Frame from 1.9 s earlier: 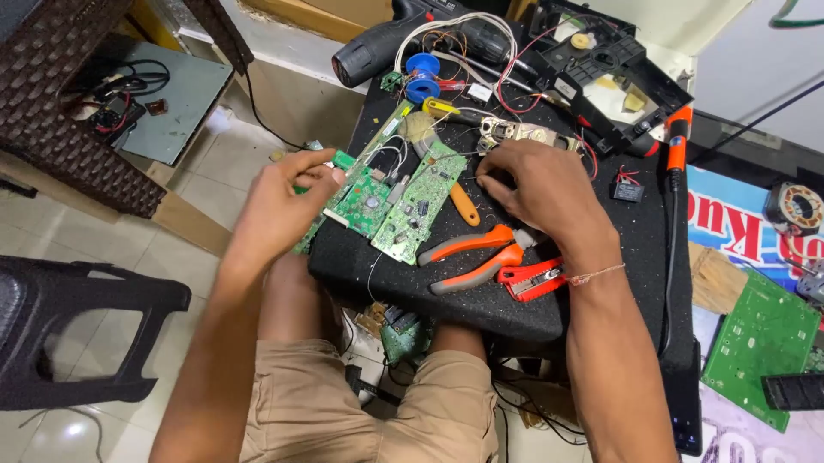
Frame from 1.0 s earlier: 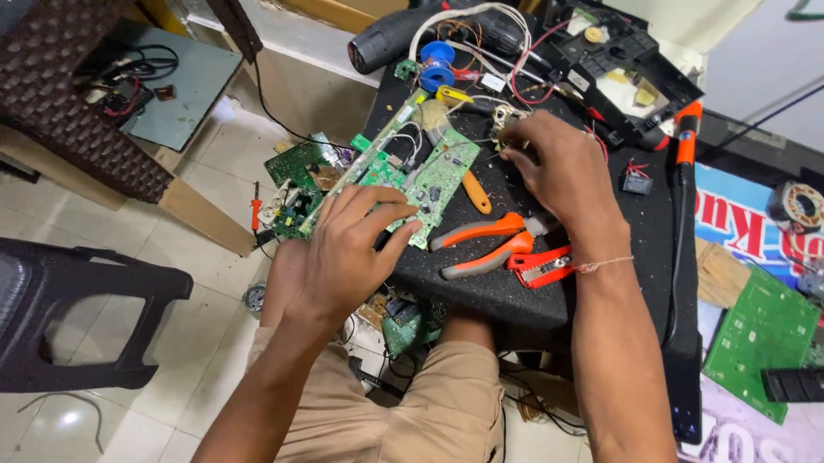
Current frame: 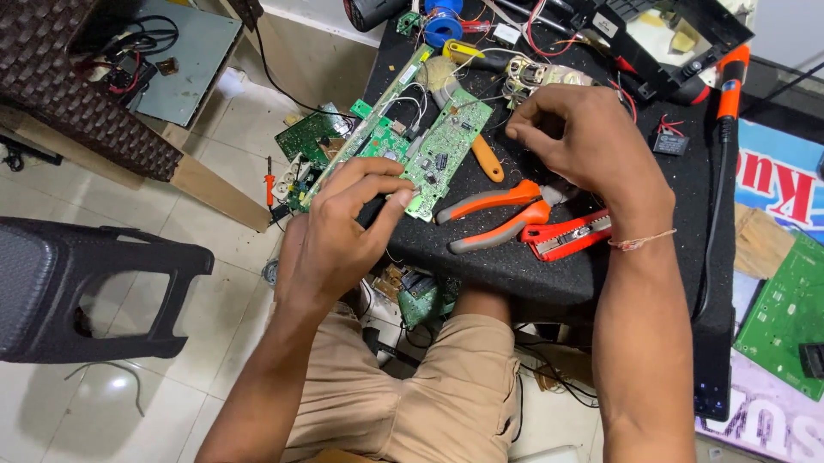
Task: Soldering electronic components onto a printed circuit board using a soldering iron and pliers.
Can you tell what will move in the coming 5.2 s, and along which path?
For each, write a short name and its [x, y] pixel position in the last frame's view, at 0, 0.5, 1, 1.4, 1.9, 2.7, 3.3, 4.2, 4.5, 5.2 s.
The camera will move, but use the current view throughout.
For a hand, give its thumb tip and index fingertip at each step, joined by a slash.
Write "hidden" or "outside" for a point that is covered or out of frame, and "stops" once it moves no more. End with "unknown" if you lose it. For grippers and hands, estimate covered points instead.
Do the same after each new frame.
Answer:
tiny metal electronic component: [507, 132] [454, 158] [430, 181] [415, 193] [407, 195] [398, 197] [401, 191] [414, 192] stops
left hand: [404, 191]/[410, 190] [400, 191]/[402, 188] [404, 194]/[408, 187] [408, 195]/[407, 194] [399, 201]/[404, 189] [399, 200]/[400, 194] [390, 195]/[392, 199] [392, 195]/[394, 190] stops
right hand: [512, 131]/[516, 129] [454, 157]/[453, 158] [434, 181]/[429, 181] [421, 188]/[415, 191] [410, 191]/[407, 189] [399, 193]/[401, 192] [404, 190]/[400, 185] [423, 193]/[412, 179] [424, 190]/[412, 180] [423, 192]/[422, 184]

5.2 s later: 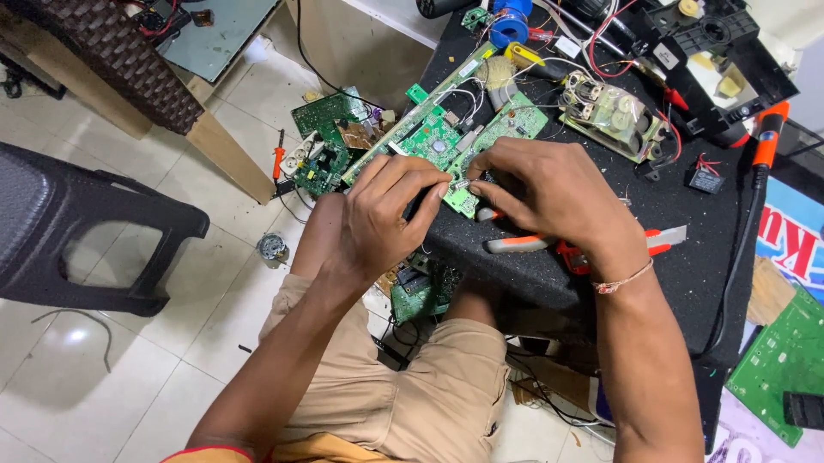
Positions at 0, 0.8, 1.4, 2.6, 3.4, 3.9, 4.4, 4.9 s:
tiny metal electronic component: [463, 183] [476, 177] [464, 179] [455, 175] [461, 180] [479, 169] [490, 165] [493, 166]
left hand: [446, 182]/[450, 179] [448, 182]/[454, 179] [446, 179]/[450, 170] [440, 179]/[446, 174] [445, 185]/[449, 188] [452, 183]/[444, 184] [464, 185]/[454, 180] [459, 186]/[453, 184]
right hand: [474, 186]/[473, 178] [479, 177]/[485, 175] [472, 180]/[472, 173] [463, 178]/[458, 166] [464, 183]/[469, 171] [482, 177]/[485, 166] [487, 173]/[502, 159] [488, 171]/[503, 164]

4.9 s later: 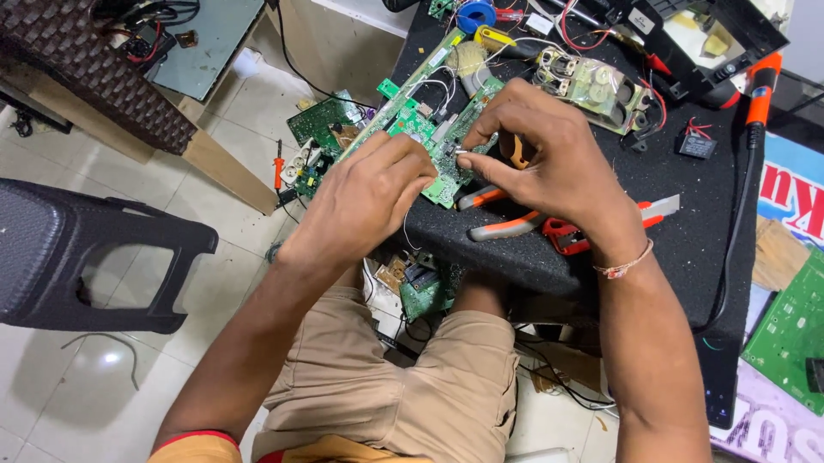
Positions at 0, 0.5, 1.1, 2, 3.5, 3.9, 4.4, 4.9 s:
orange and black soldering iron: [765, 75] [765, 75] [765, 75] [765, 75] [765, 75] [768, 76] [770, 73] [810, 75]
tiny metal electronic component: [460, 152] [459, 152] [460, 152] [491, 126] [495, 350] hidden hidden hidden
left hand: [432, 176]/[426, 174] [437, 186]/[429, 174] [434, 176]/[426, 175] [421, 171]/[430, 161] [491, 349]/[492, 344] [452, 331]/[453, 329] stops
right hand: [456, 157]/[469, 148] [456, 159]/[472, 149] [457, 159]/[472, 149] [488, 123]/[508, 124] [788, 228]/[775, 208] [785, 126]/[766, 117] [780, 119]/[770, 118] outside/[815, 121]

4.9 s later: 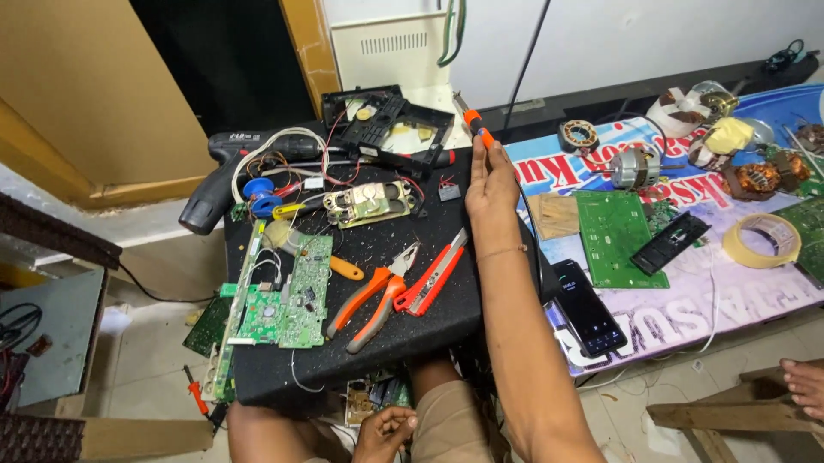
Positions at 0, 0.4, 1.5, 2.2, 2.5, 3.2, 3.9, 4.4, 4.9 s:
orange and black soldering iron: [475, 123] [516, 102] [482, 270] [434, 295] [422, 299] [428, 284] [394, 284] stops
right hand: [495, 143]/[495, 143] [547, 155]/[541, 147] [528, 283]/[539, 267] [477, 301]/[495, 280] [464, 303]/[479, 283] [475, 280]/[482, 263] [429, 286]/[450, 254] stops

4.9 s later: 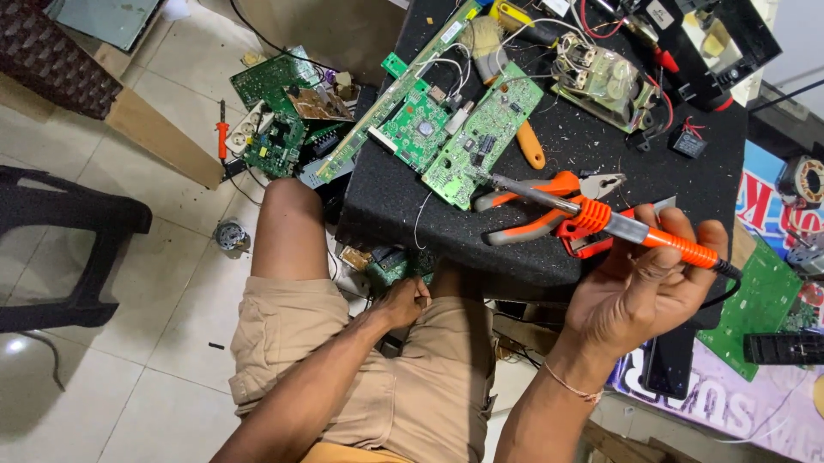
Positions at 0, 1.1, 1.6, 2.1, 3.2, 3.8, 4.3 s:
orange and black soldering iron: [603, 219] [579, 214] [577, 213] [576, 213] [576, 212] stops
right hand: [669, 257]/[709, 228] [648, 243]/[677, 223] [644, 238]/[674, 222] [644, 237]/[670, 224] [643, 237]/[671, 227] [647, 243]/[670, 230] [649, 245]/[674, 231]

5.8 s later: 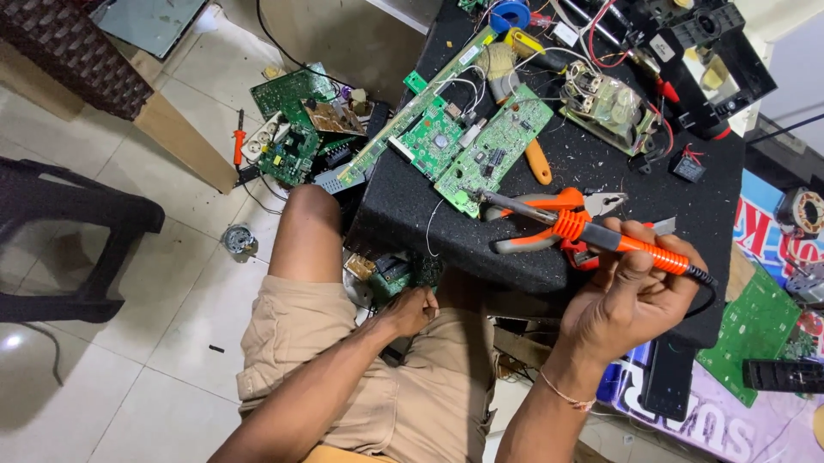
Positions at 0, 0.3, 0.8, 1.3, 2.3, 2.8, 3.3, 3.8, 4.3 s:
tiny metal electronic component: hidden hidden hidden hidden hidden hidden [437, 267] [450, 187] [457, 173]
left hand: [431, 309]/[435, 313] [431, 310]/[436, 313] [432, 310]/[436, 312] [432, 310]/[436, 314] [430, 309]/[435, 313] [440, 309]/[446, 306] [438, 276]/[439, 265] [449, 195]/[450, 181] [455, 183]/[455, 165]
right hand: [646, 249]/[665, 246] [647, 252]/[663, 246] [639, 257]/[664, 248] [646, 257]/[668, 251] [645, 260]/[670, 252] [649, 257]/[671, 249] [652, 265]/[674, 250] stops

